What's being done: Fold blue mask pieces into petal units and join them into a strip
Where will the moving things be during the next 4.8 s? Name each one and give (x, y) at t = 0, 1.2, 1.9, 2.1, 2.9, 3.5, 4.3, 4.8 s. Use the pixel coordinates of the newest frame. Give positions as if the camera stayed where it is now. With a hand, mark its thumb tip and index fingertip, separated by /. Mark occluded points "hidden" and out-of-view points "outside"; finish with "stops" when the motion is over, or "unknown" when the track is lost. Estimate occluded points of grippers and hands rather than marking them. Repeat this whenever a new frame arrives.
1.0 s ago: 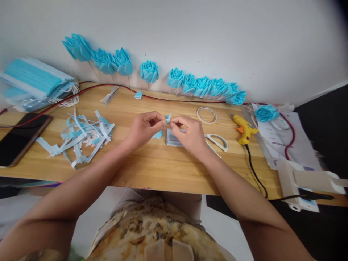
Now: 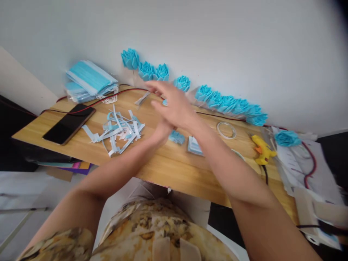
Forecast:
folded blue mask petal: hidden (193, 114) (205, 126) (201, 133) (191, 146) stops
strip of joined blue petals: (177, 138) (177, 138) (177, 138) (177, 138) (183, 140) stops
left hand: (182, 116)/(180, 122) (190, 119)/(187, 120) (179, 134)/(178, 135) (180, 134)/(178, 135) (189, 137)/(190, 136) (193, 139)/(192, 137) stops
right hand: (156, 103)/(144, 88) (200, 116)/(197, 117) (210, 127)/(209, 128) (207, 132)/(206, 133) (197, 146)/(196, 146) stops

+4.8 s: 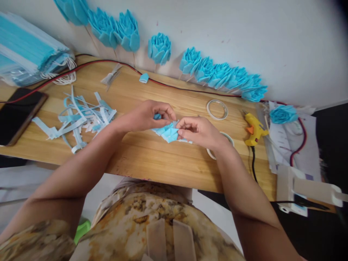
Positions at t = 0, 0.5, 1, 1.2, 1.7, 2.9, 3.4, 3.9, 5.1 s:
folded blue mask petal: (171, 134) (171, 134) (172, 136) (179, 123) (184, 117) (182, 116) (181, 121) (184, 123) (184, 132)
strip of joined blue petals: (162, 128) (162, 128) (163, 129) (173, 113) (179, 101) (179, 99) (180, 104) (183, 107) (184, 117)
left hand: (172, 124)/(174, 123) (173, 124)/(174, 122) (177, 125)/(179, 121) (176, 105)/(179, 98) (182, 114)/(176, 117) (182, 112)/(170, 118) (183, 115)/(169, 120) (185, 117)/(172, 123) (182, 114)/(172, 120)
right hand: (178, 135)/(176, 134) (177, 133)/(174, 133) (170, 132)/(173, 133) (177, 121)/(179, 122) (184, 112)/(184, 115) (185, 110)/(185, 117) (181, 114)/(184, 120) (186, 110)/(184, 114) (182, 113)/(186, 118)

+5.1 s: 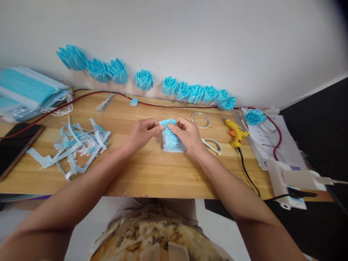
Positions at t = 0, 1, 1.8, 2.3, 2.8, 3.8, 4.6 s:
folded blue mask petal: (172, 142) (172, 144) (171, 143) (171, 143) (170, 138) (169, 130) (164, 125)
strip of joined blue petals: (169, 129) (170, 132) (169, 133) (168, 131) (168, 125) (165, 118) (158, 116)
left hand: (167, 127)/(160, 133) (166, 128)/(161, 135) (167, 128)/(162, 133) (166, 128)/(160, 133) (165, 123)/(159, 134) (162, 118)/(159, 133) (160, 122)/(155, 131)
right hand: (167, 126)/(173, 130) (171, 120)/(172, 128) stops

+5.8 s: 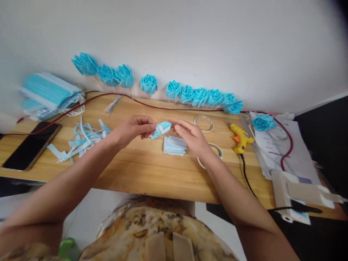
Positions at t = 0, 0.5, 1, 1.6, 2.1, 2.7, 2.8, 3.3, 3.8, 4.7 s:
folded blue mask petal: (165, 127) (169, 132) (167, 132) (170, 124) (169, 124) (171, 125) (171, 126) (171, 126) (169, 126) (166, 129)
strip of joined blue petals: (157, 133) (157, 136) (157, 139) (144, 129) stops
left hand: (156, 127)/(154, 131) (167, 131)/(163, 138) (164, 132)/(160, 134) (167, 133)/(167, 135) (165, 132)/(168, 131) (165, 133)/(169, 133) (165, 134)/(169, 134) (167, 134)/(168, 135) (165, 132)/(164, 136) (168, 135)/(162, 138)
right hand: (174, 126)/(168, 122) (173, 130)/(171, 132) (173, 132)/(172, 136) (175, 128)/(175, 131) (172, 130)/(171, 132) (172, 133)/(169, 135) (172, 133)/(169, 136) (172, 133)/(169, 136) (171, 134)/(169, 136) (167, 137)/(171, 140)

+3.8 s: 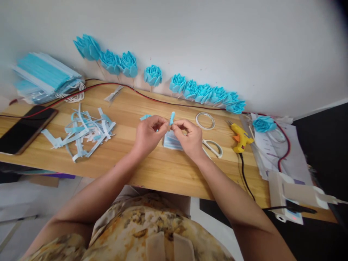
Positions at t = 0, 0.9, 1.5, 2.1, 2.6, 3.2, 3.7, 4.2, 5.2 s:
folded blue mask petal: (172, 118) (170, 121) (167, 120) (171, 118) (174, 121) (174, 122) (169, 119) (166, 124) (164, 130)
left hand: (167, 124)/(167, 128) (171, 126)/(165, 130) (169, 123)/(160, 129) (169, 127)/(170, 129) (167, 127)/(171, 127) (165, 127)/(168, 131) (132, 118)/(133, 120) (88, 119)/(95, 121) (160, 126)/(157, 130)

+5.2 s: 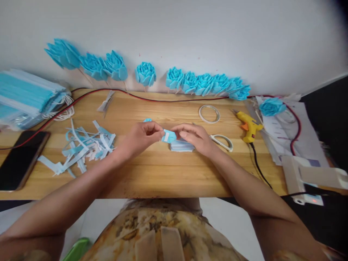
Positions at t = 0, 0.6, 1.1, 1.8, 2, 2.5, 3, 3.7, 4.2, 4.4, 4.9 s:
folded blue mask petal: (169, 136) (169, 138) (170, 135) (170, 134) (161, 149) (159, 156) (162, 144) stops
left hand: (164, 133)/(162, 138) (163, 136)/(163, 140) (164, 138)/(168, 138) (146, 141)/(148, 145) (158, 151)/(159, 142) (157, 153)/(155, 155) (159, 147)/(160, 147) (161, 146)/(161, 147) (161, 146)/(162, 150) (162, 147)/(163, 150) (163, 145)/(162, 147)
right hand: (177, 134)/(170, 134) (174, 137)/(173, 139) (174, 137)/(171, 137) (176, 133)/(173, 133) (165, 148)/(164, 147) (161, 154)/(161, 154) (166, 146)/(164, 148) (168, 145)/(162, 147) (168, 145)/(163, 147) stops

